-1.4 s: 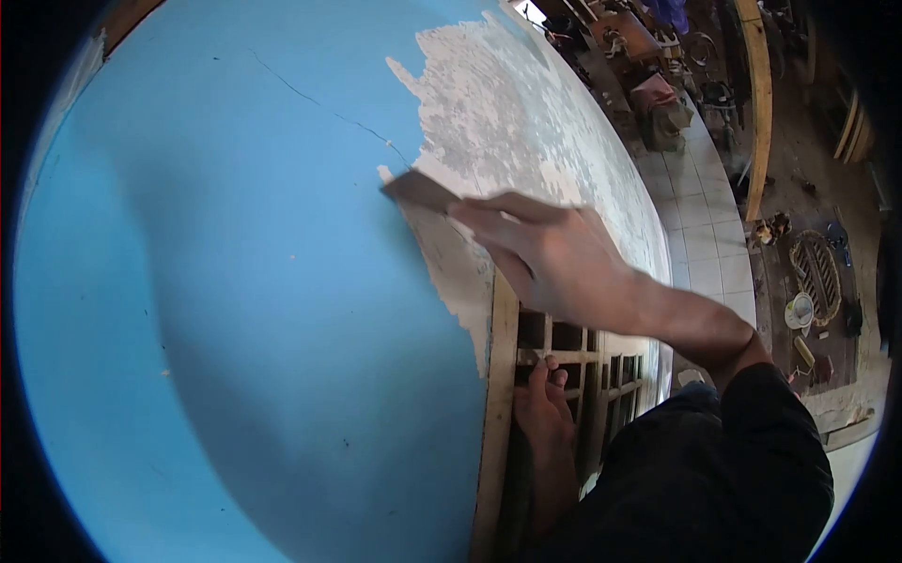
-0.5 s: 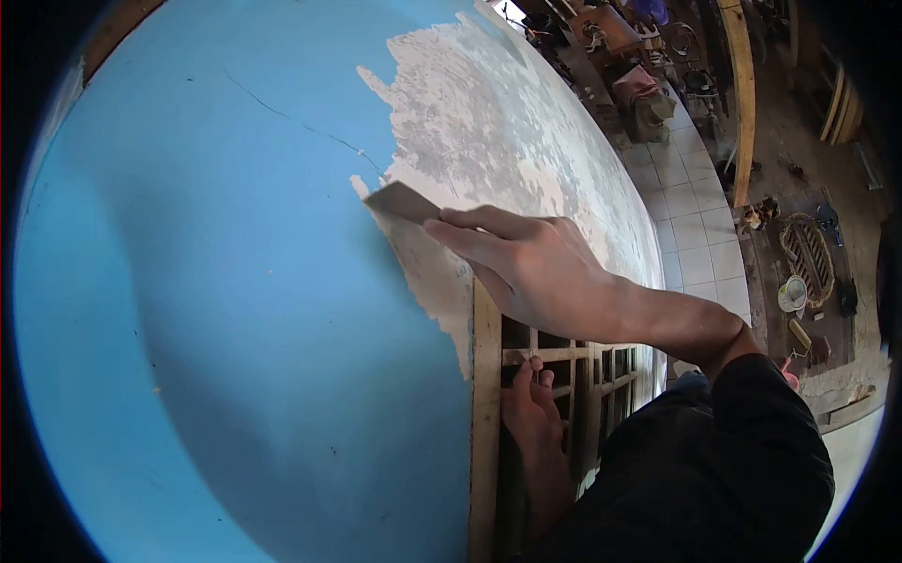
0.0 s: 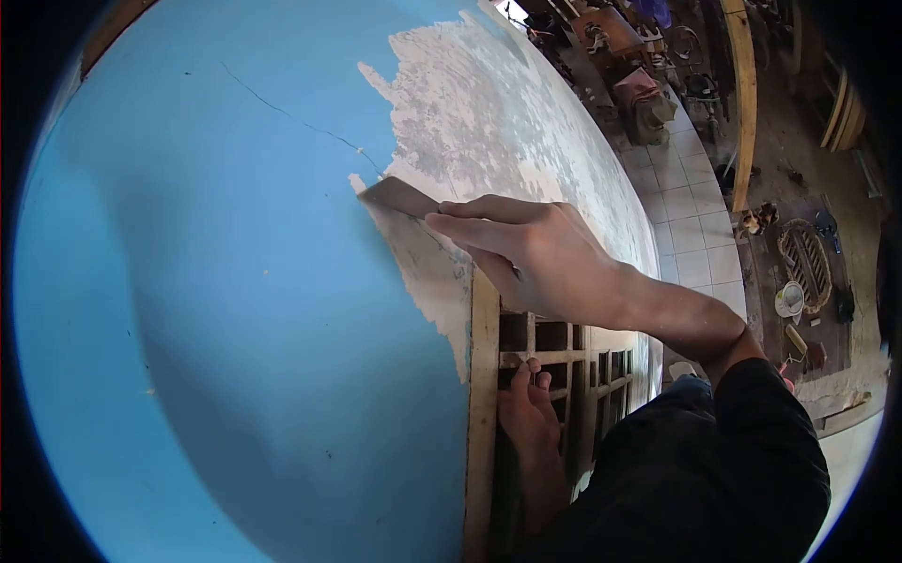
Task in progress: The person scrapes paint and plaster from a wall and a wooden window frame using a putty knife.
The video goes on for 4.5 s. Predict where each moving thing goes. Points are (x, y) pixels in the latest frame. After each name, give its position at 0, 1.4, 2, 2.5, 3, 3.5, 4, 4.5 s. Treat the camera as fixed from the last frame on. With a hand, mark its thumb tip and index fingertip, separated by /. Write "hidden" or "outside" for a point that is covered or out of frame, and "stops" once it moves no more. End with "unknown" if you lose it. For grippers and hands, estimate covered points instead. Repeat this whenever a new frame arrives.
metal putty knife: (409, 201) (394, 207) (392, 221) (393, 224) (387, 221) (386, 215) (399, 221) (412, 210)
right hand: (480, 255)/(437, 218) (476, 268)/(423, 226) (478, 273)/(419, 226) (465, 268)/(424, 237) (464, 271)/(417, 239) (461, 261)/(416, 232) (475, 263)/(426, 232) (492, 256)/(446, 220)

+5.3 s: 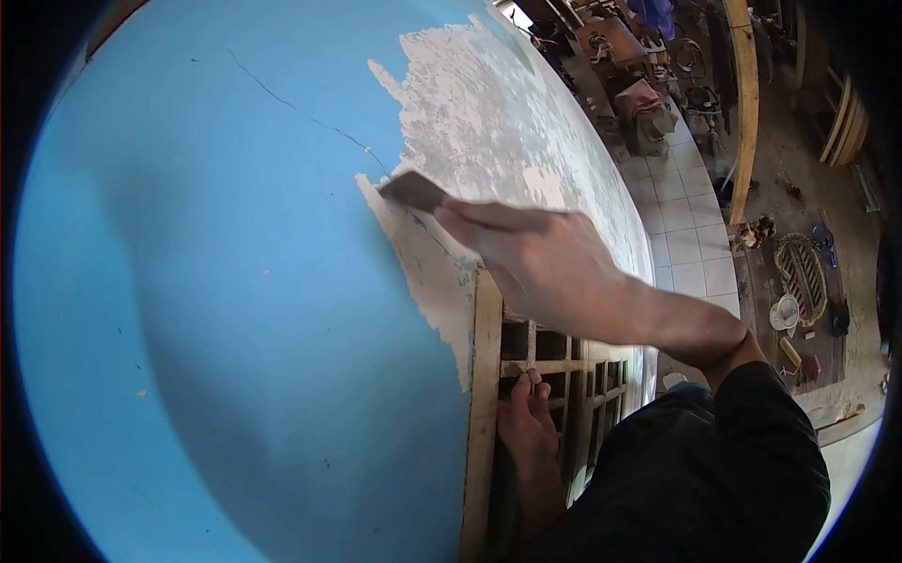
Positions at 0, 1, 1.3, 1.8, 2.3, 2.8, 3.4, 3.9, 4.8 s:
metal putty knife: (423, 196) (404, 168) (411, 161) (424, 175) (434, 163) (438, 162) (422, 147) (439, 177) (435, 182)
right hand: (497, 248)/(449, 213) (477, 215)/(432, 185) (480, 209)/(437, 178) (497, 221)/(453, 187) (497, 201)/(462, 182) (507, 198)/(461, 177) (490, 189)/(450, 168) (500, 210)/(461, 191) (494, 213)/(456, 192)

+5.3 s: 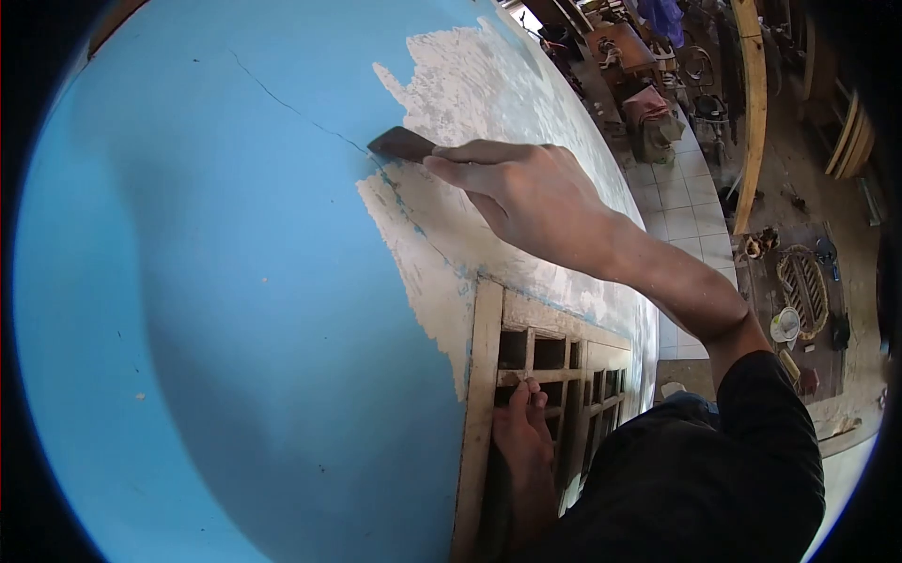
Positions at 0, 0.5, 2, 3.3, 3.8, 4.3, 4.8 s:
metal putty knife: (410, 148) (425, 167) (443, 186) (438, 171) (422, 135) (426, 166) (423, 162)
right hand: (478, 181)/(436, 160) (493, 203)/(452, 182) (506, 219)/(460, 195) (507, 226)/(464, 191) (478, 176)/(446, 157) (494, 218)/(453, 178) (484, 209)/(447, 176)

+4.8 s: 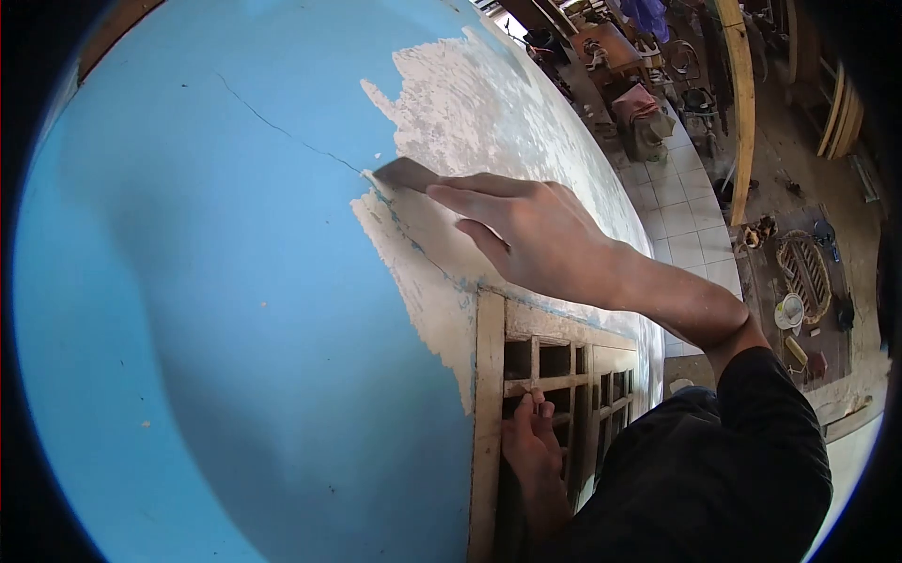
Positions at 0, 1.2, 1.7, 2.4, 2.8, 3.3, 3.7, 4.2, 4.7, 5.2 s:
metal putty knife: (416, 177) (413, 192) (416, 190) (424, 212) (418, 190) (420, 196) (412, 182) (403, 177) (407, 191) (410, 201)
right hand: (479, 221)/(440, 191) (490, 253)/(455, 217) (493, 243)/(454, 211) (491, 255)/(458, 229) (485, 241)/(453, 212) (483, 242)/(455, 221) (470, 229)/(447, 207) (464, 224)/(441, 203) (472, 232)/(448, 213) (478, 244)/(453, 225)

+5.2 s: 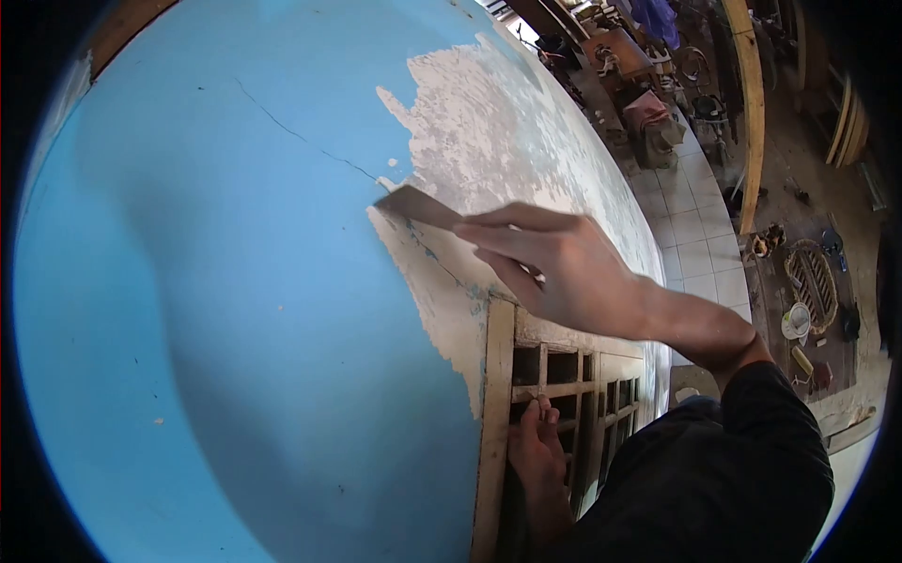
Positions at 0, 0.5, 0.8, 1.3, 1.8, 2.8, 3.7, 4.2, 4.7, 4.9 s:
metal putty knife: (426, 210) (434, 209) (429, 200) (424, 182) (423, 191) (416, 191) (440, 143) (444, 140) (448, 138) (432, 119)
right hand: (491, 254)/(467, 234) (500, 254)/(474, 234) (494, 247)/(464, 225) (490, 234)/(463, 208) (494, 249)/(467, 222) (481, 231)/(456, 214) (488, 175)/(476, 165) (493, 166)/(474, 162) (495, 158)/(478, 153) (483, 142)/(464, 136)

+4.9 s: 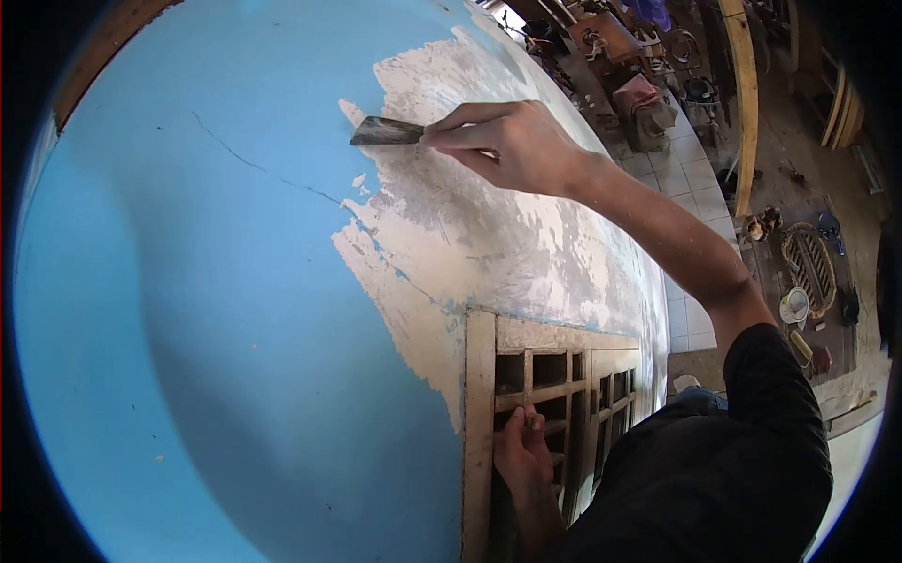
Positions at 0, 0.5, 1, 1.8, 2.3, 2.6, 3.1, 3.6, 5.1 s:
metal putty knife: (396, 132) (401, 144) (372, 112) (379, 122) (341, 88) (336, 85) (368, 111) (375, 106) (406, 91)
right hand: (451, 151)/(430, 147) (456, 164)/(430, 161) (431, 134)/(410, 128) (430, 135)/(408, 129) (403, 98)/(378, 99) (387, 96)/(368, 88) (421, 124)/(401, 118) (429, 124)/(412, 119) (450, 105)/(439, 102)

